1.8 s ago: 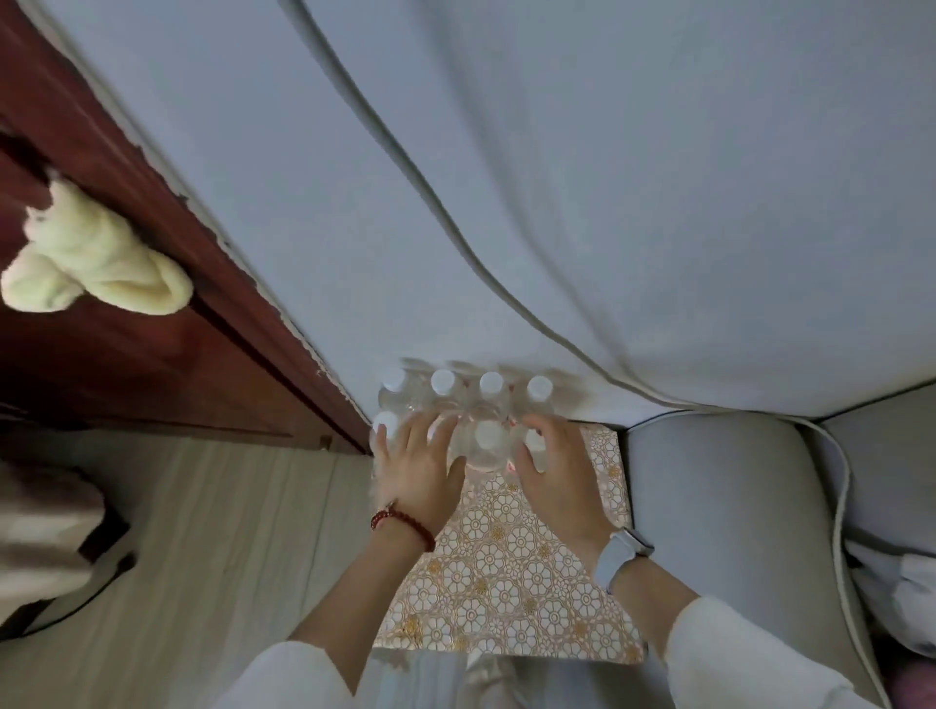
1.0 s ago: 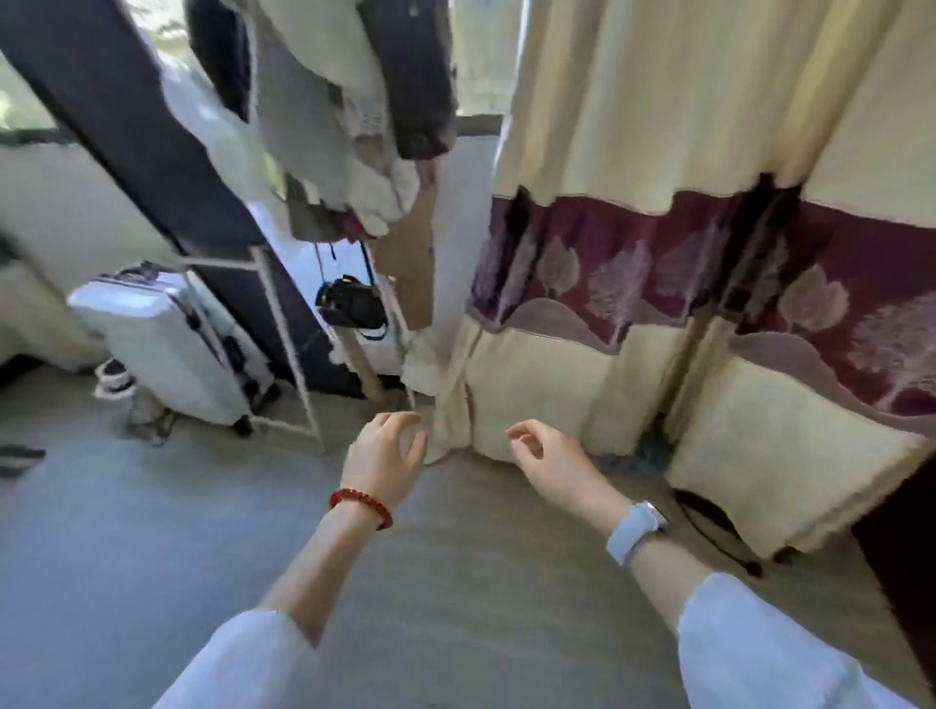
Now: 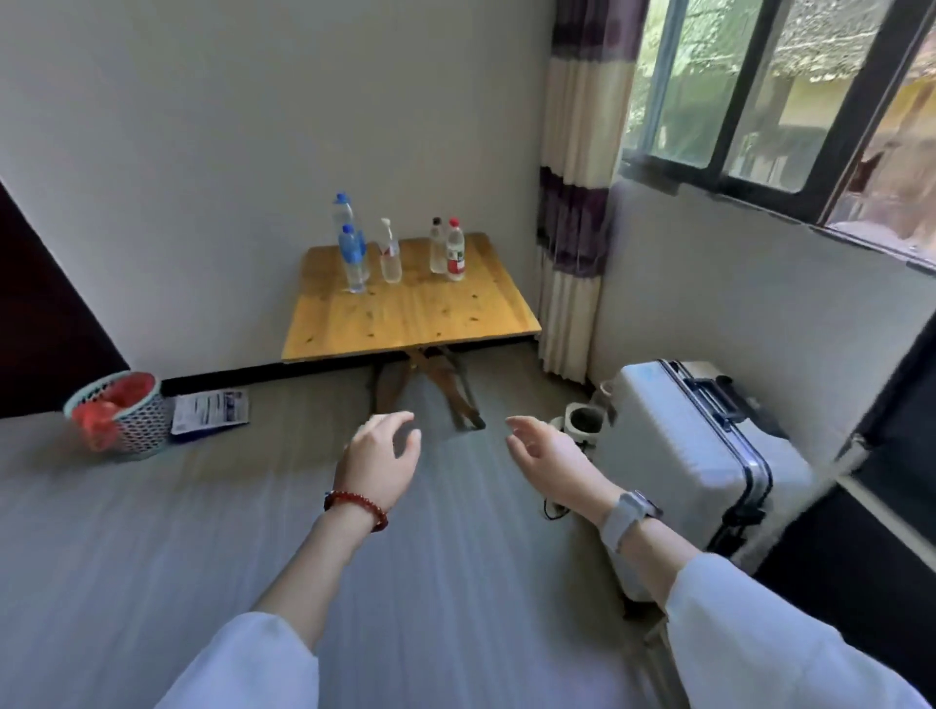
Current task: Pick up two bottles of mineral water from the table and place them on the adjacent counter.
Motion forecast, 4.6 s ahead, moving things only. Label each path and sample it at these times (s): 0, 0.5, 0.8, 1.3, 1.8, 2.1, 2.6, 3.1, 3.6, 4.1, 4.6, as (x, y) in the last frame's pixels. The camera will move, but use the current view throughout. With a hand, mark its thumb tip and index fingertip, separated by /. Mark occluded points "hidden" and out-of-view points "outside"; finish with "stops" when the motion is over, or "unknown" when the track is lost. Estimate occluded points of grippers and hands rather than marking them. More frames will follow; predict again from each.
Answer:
small blue-capped water bottle: (352, 259) (352, 259) (352, 259) (351, 250) (367, 258) (414, 260) (545, 349) outside hidden hidden hidden
white-capped water bottle with red label: (389, 251) (389, 251) (389, 251) (387, 246) (399, 253) (441, 254) (563, 382) outside hidden hidden hidden
left hand: (412, 438)/(413, 424) (386, 271)/(382, 267) (360, 236)/(352, 229) (361, 242)/(342, 228) (374, 246)/(362, 228) (423, 243)/(419, 227) (565, 337)/(592, 305) outside unknown
right hand: (510, 441)/(509, 424) (442, 273)/(441, 272) (407, 234)/(409, 232) (374, 239)/(396, 228) (388, 237)/(404, 236) (435, 235)/(450, 236) (574, 342)/(617, 354) outside unknown

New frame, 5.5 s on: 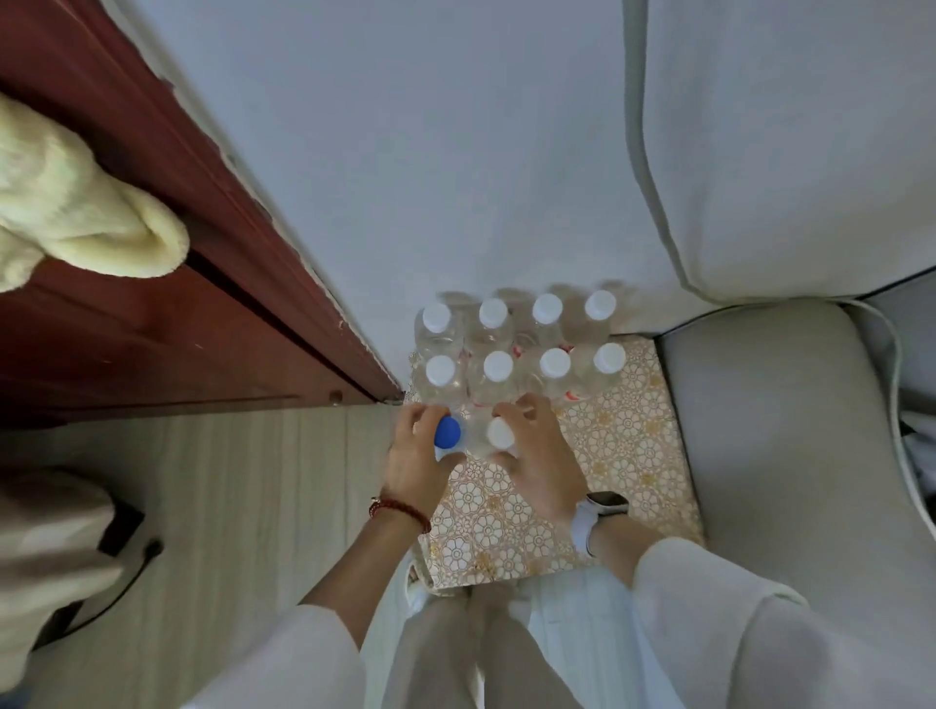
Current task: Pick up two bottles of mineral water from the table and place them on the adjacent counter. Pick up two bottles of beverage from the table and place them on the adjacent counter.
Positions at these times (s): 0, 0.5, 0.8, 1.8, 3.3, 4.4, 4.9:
left hand: (461, 457)/(447, 417) (463, 448)/(449, 407) (437, 450)/(404, 405) unknown

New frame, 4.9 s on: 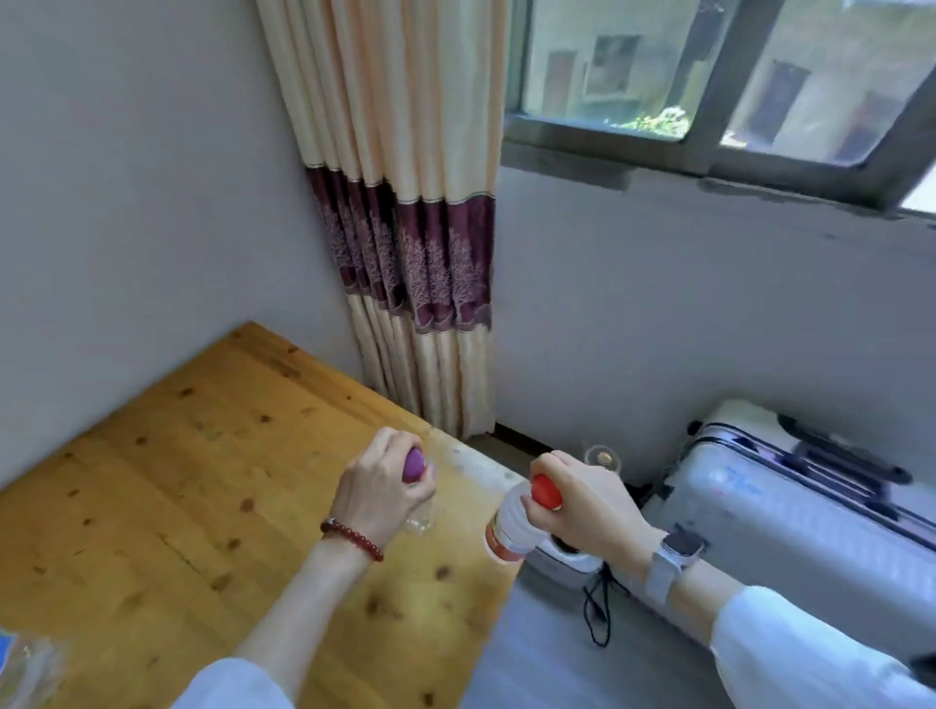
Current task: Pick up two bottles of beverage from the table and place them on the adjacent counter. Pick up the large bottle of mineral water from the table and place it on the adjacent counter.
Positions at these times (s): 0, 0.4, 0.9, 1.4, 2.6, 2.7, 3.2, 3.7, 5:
purple-capped clear bottle: (418, 491) outside hidden hidden hidden hidden hidden hidden hidden
red-capped bottle with red and white label: (519, 522) outside hidden hidden hidden hidden hidden hidden hidden
left hand: (433, 473)/(427, 457) outside unknown
right hand: (530, 494)/(543, 476) outside unknown

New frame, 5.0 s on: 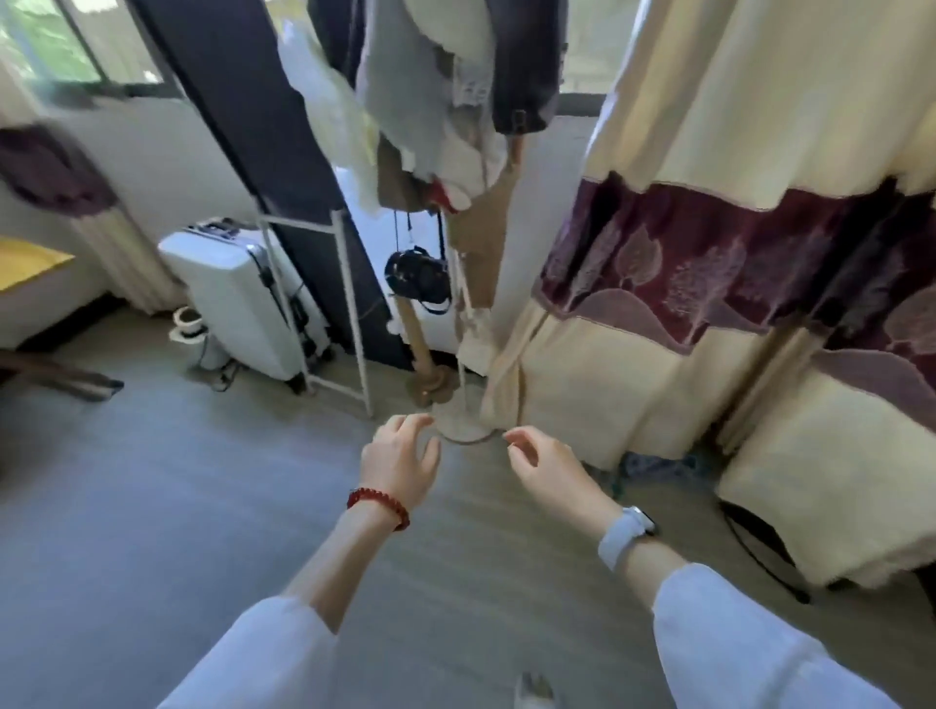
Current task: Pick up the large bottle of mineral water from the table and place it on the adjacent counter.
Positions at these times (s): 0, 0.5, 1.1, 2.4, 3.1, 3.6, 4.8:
large water bottle with blue cap and handle: hidden outside outside outside outside outside (137, 220)
left hand: (426, 433)/(420, 415) (95, 347)/(88, 343) outside outside outside outside (206, 243)/(237, 237)
right hand: (502, 444)/(492, 436) (173, 325)/(169, 324) outside outside outside outside (205, 286)/(239, 279)

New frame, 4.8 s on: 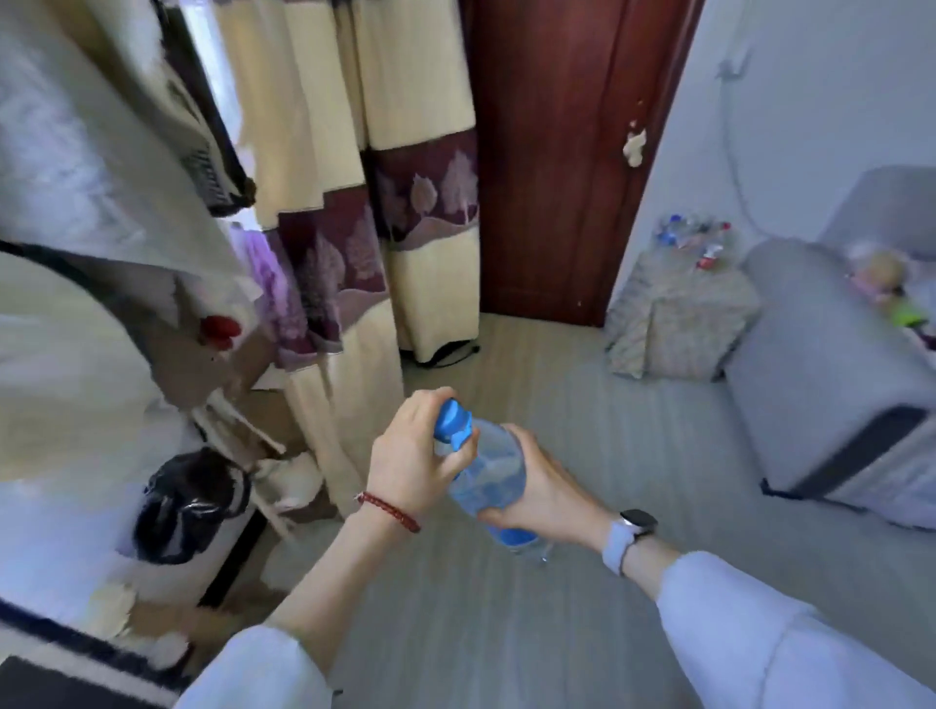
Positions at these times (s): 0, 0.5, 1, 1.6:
large water bottle with blue cap and handle: (493, 481) (691, 254) (725, 182) (785, 159)
left hand: (469, 437)/(448, 405) (670, 266)/(656, 260) (707, 209)/(705, 198) (771, 191)/(770, 184)
right hand: (469, 521)/(486, 434) (649, 322)/(669, 289) (696, 239)/(712, 214) (755, 217)/(765, 208)

